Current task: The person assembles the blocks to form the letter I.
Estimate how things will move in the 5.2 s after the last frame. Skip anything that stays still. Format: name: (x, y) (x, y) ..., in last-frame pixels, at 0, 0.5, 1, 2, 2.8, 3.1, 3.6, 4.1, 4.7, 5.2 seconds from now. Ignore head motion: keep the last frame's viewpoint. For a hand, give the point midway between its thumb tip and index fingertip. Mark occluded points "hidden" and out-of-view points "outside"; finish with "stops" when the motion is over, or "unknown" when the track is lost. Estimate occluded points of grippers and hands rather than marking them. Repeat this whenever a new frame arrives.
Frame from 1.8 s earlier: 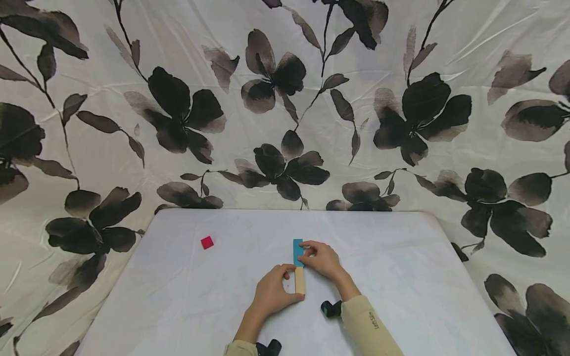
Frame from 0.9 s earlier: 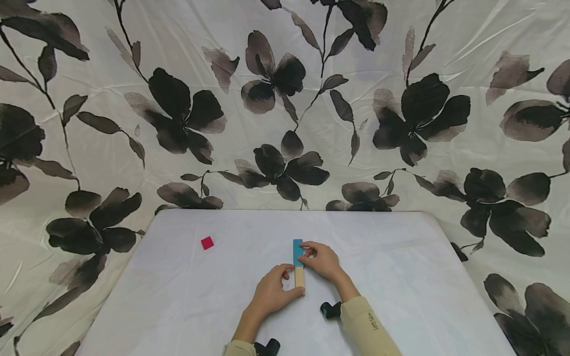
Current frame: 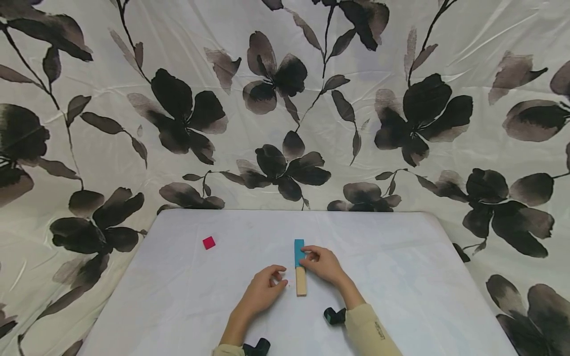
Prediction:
left hand: (279, 273) (277, 276) (275, 279) (255, 280) (228, 273) (213, 268) (194, 259) (190, 252) (195, 244) (199, 242)

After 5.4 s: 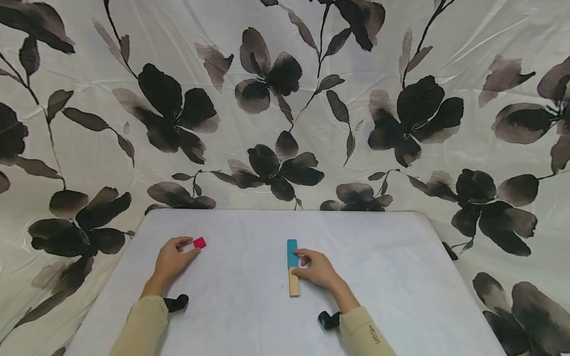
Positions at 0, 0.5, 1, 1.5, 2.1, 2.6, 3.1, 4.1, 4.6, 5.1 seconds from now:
small red cube: (199, 243) (200, 242) (205, 238) (225, 233) (242, 231) (255, 232) (264, 231) (278, 229) (282, 230) (284, 230)
left hand: (189, 243) (190, 243) (196, 238) (215, 233) (233, 232) (246, 231) (255, 231) (268, 229) (272, 228) (274, 229)

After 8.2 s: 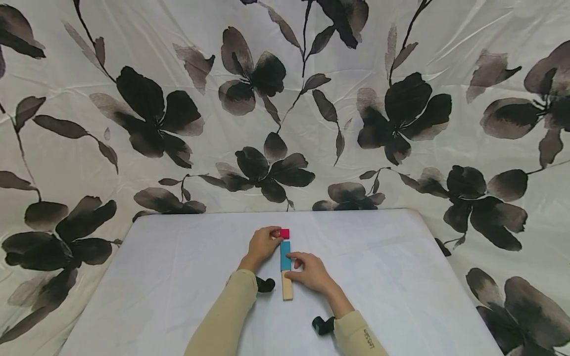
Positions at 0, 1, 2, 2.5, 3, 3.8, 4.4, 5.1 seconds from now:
left hand: (274, 233) (273, 232) (273, 232) (270, 237) (272, 239) (274, 246) (272, 241) (273, 232)

